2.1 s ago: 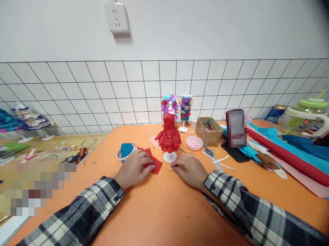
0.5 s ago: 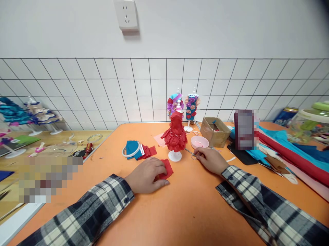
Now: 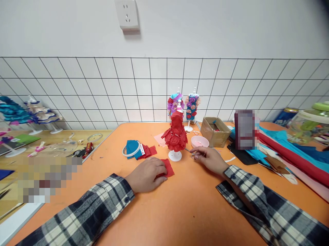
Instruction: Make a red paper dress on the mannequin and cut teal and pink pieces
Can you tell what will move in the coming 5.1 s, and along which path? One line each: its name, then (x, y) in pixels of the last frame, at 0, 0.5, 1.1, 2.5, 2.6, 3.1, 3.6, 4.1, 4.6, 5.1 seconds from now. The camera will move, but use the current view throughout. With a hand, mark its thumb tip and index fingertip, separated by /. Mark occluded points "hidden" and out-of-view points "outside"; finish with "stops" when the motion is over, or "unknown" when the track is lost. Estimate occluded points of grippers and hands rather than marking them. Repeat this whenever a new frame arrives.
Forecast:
red paper square: (167, 168) (170, 172) (168, 173) (170, 170) (171, 170) (171, 173) (171, 175) (172, 177) (174, 179) (174, 180)
small pin: (192, 155) (178, 159) hidden hidden hidden hidden hidden hidden hidden hidden
left hand: (166, 178)/(165, 178) (176, 179)/(178, 158) (175, 182)/(173, 167) (171, 181)/(170, 185) stops
right hand: (195, 156)/(191, 154) (182, 158)/(179, 158) (184, 167)/(179, 165) (175, 180)/(176, 184) (175, 179)/(176, 183) (175, 179)/(176, 182) (175, 179)/(177, 182) (175, 179)/(177, 182) (178, 180)/(177, 182) (179, 180)/(178, 180)

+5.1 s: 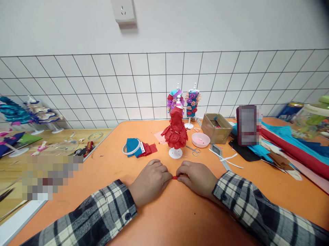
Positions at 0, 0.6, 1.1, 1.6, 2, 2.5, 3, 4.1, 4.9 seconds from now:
red paper square: (175, 178) (174, 177) (172, 178) (173, 177) (177, 163) (178, 161) (178, 161) (176, 169) (178, 173)
left hand: (171, 178)/(172, 181) (174, 177)/(173, 179) (170, 178)/(172, 183) (174, 176)/(177, 180) (174, 164)/(176, 168) (178, 164)/(178, 167) (177, 162)/(177, 164) (176, 169)/(177, 171) (183, 167)/(183, 174)
right hand: (180, 178)/(178, 177) (176, 177)/(178, 178) (187, 162)/(186, 162) (182, 155)/(181, 156) (184, 159)/(183, 161) (178, 163)/(180, 165) (177, 165)/(179, 165) (184, 171)/(181, 173) (181, 166)/(179, 164)

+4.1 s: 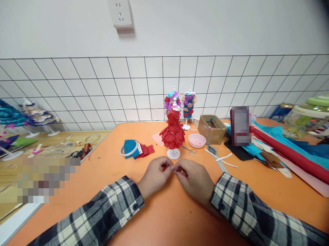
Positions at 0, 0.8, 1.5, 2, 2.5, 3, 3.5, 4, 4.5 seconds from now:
red paper square: (173, 169) (175, 173) (178, 166) (175, 171) (181, 171) (179, 168) (180, 168) (180, 176) (179, 172)
left hand: (173, 169)/(174, 171) (179, 166)/(179, 173) (180, 168)/(180, 171) (179, 166)/(180, 174) (182, 169)/(178, 171) (176, 162)/(176, 162) (178, 163)/(179, 156) (182, 170)/(180, 172) (179, 166)/(177, 167)
right hand: (180, 171)/(177, 173) (178, 166)/(175, 164) (178, 166)/(177, 165) (182, 166)/(178, 154) (181, 159)/(182, 160) (178, 165)/(179, 166) (178, 164)/(179, 166) (179, 164)/(179, 164) (178, 162)/(179, 160)

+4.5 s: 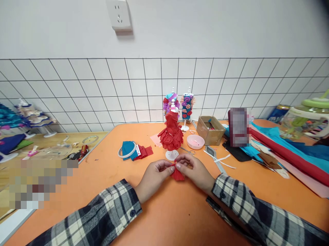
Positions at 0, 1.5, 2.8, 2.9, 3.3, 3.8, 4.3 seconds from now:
red paper square: (177, 174) (188, 138) (197, 130) (197, 130) (197, 132) (190, 159) (190, 159)
left hand: (177, 168)/(175, 169) (172, 151)/(169, 150) (172, 152)/(172, 153) (172, 152)/(172, 154) (171, 153)/(172, 154) stops
right hand: (176, 164)/(177, 161) (187, 130)/(187, 130) (200, 123)/(198, 123) (200, 124)/(198, 123) (198, 125)/(197, 124) (189, 153)/(188, 154) (188, 153)/(188, 154)

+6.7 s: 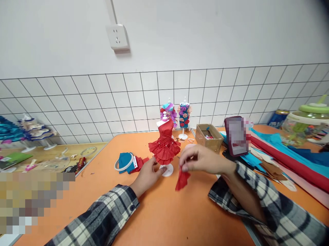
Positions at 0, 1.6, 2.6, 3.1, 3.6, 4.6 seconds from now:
red paper square: (182, 180) (172, 151) (169, 156) (168, 157) (171, 157) (165, 162)
left hand: (166, 166)/(164, 161) (164, 165)/(166, 165) (161, 165)/(164, 169) (162, 167)/(165, 170) unknown
right hand: (181, 172)/(181, 173) (174, 143)/(174, 143) (170, 147)/(169, 147) (169, 149)/(170, 150) (170, 149)/(179, 149) (169, 157)/(166, 154)

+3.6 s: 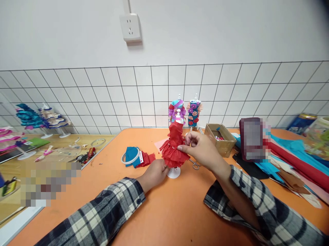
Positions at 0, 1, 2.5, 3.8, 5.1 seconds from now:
red paper square: (178, 155) (173, 160) (182, 156) hidden hidden
right hand: (178, 147)/(188, 148) (177, 156)/(174, 152) (187, 156)/(187, 152) (177, 151)/(184, 145) (180, 156)/(182, 158)

